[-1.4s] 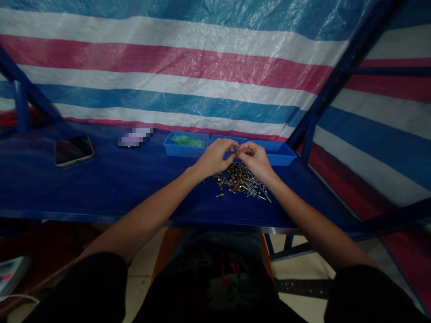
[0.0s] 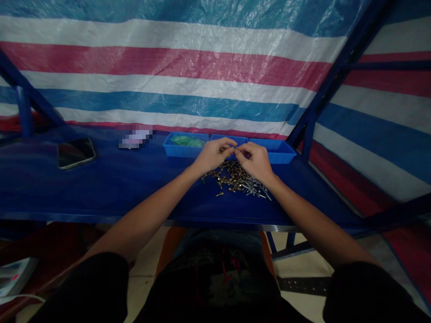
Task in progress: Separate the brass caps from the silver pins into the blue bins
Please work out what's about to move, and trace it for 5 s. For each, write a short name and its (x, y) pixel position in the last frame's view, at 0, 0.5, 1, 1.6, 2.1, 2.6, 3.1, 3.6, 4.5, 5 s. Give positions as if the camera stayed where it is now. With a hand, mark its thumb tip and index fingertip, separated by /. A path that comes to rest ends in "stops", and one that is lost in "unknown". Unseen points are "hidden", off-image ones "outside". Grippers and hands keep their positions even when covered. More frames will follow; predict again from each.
small brass-capped pin: (234, 149) (234, 150) (234, 150) (233, 149) (234, 151) (248, 139) hidden hidden hidden hidden
long silver pin: hidden hidden hidden hidden hidden hidden hidden hidden (233, 163) (231, 153)
left hand: (232, 150)/(237, 147) (230, 151)/(235, 150) (230, 153)/(235, 152) (231, 153)/(234, 149) (232, 154)/(232, 156) (220, 167)/(221, 169) (223, 166)/(225, 168) (224, 171)/(227, 172) (228, 164)/(231, 166) (222, 152)/(224, 154)
right hand: (236, 151)/(235, 156) (236, 154)/(234, 151) (237, 154)/(235, 153) (236, 151)/(234, 154) (236, 151)/(235, 152) (250, 141)/(249, 143) (247, 144)/(247, 141) (236, 149)/(234, 150) (238, 151)/(233, 152) (238, 155)/(238, 158)

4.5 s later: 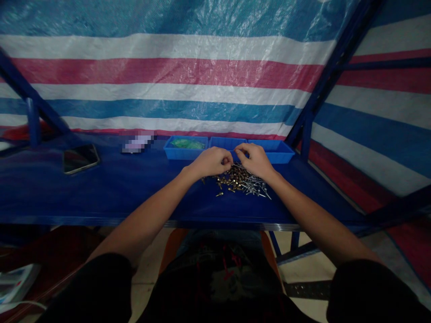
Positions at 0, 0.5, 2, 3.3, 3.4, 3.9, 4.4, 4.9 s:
long silver pin: (233, 164) (231, 154) (231, 156) (266, 139) (266, 139) hidden hidden hidden
left hand: (227, 165)/(231, 167) (222, 153)/(224, 156) (224, 158)/(225, 160) (240, 180)/(240, 183) (240, 178)/(240, 181) (228, 148)/(227, 152) (230, 152)/(229, 155) (231, 155)/(232, 156)
right hand: (237, 152)/(233, 153) (238, 156)/(237, 159) (236, 155)/(237, 160) (266, 141)/(264, 140) (265, 141)/(263, 141) (243, 151)/(241, 149) (242, 148)/(241, 155) (243, 147)/(244, 156)

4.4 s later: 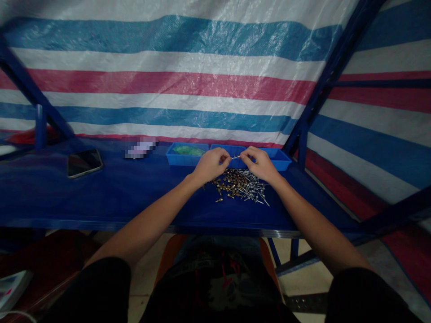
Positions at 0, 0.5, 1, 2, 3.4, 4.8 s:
long silver pin: (235, 158) (237, 159) (237, 161) (238, 163) (234, 157) (277, 136)
left hand: (229, 159)/(229, 162) (230, 162)/(231, 163) (230, 164)/(232, 165) (234, 168)/(236, 173) (230, 157)/(229, 164) (226, 172)/(227, 172)
right hand: (241, 156)/(240, 162) (242, 154)/(243, 163) (241, 156)/(242, 166) (239, 157)/(243, 169) (238, 159)/(237, 161) (271, 145)/(271, 144)

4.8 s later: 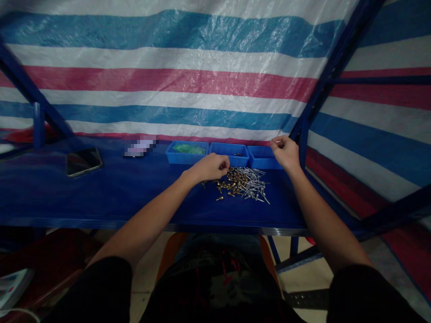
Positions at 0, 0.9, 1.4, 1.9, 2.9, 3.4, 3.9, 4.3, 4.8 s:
small brass-capped pin: hidden (232, 161) (232, 160) (233, 160) (232, 164) (232, 161) (231, 160) (234, 155) (255, 138)
left hand: (226, 170)/(228, 170) (230, 164)/(232, 165) (230, 163)/(232, 163) (229, 161)/(233, 160) (228, 164)/(232, 166) (228, 161)/(233, 161) (227, 161)/(234, 162) (230, 159)/(233, 158) (222, 158)/(228, 157)
right hand: (271, 143)/(272, 143) (236, 164)/(232, 164) (236, 164)/(234, 164) (233, 163)/(233, 162) (232, 167)/(233, 167) (234, 165)/(232, 163) (233, 162)/(232, 163) (234, 155)/(234, 159) (256, 140)/(257, 143)

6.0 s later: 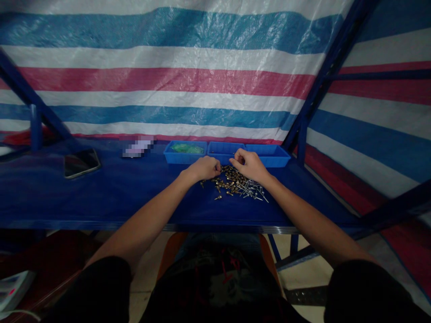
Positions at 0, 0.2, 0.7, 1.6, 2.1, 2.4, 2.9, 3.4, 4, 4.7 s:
left hand: (217, 174)/(219, 175) (215, 168)/(221, 169) (226, 160)/(228, 151) (225, 158)/(231, 157) (226, 161)/(231, 165) (227, 162)/(231, 166) (227, 156)/(231, 160) (228, 155)/(232, 154) (229, 154)/(230, 159) (215, 150)/(218, 153)
right hand: (231, 160)/(237, 163) (228, 165)/(230, 165) (229, 164)/(227, 161) (231, 160)/(232, 165) (231, 163)/(233, 168) (231, 162)/(234, 167) (230, 161)/(229, 159) (231, 157)/(233, 162) (233, 158)/(230, 156) (217, 172)/(215, 169)

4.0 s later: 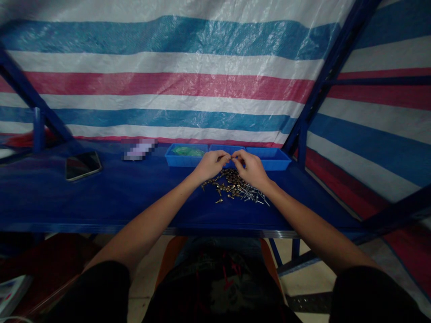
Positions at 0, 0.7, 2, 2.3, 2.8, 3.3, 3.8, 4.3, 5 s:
left hand: (229, 157)/(231, 162) (216, 153)/(219, 157) (230, 159)/(229, 159) (229, 159)/(229, 158) (231, 159)/(232, 162) (230, 158)/(232, 158) (231, 157)/(232, 158) (231, 157)/(230, 163) (222, 166)/(222, 170)
right hand: (234, 161)/(231, 159) (218, 175)/(215, 172) (229, 155)/(232, 158) (230, 157)/(232, 158) (234, 159)/(230, 158) (233, 157)/(233, 160) (234, 157)/(232, 161) (234, 156)/(233, 158) (227, 167)/(225, 166)

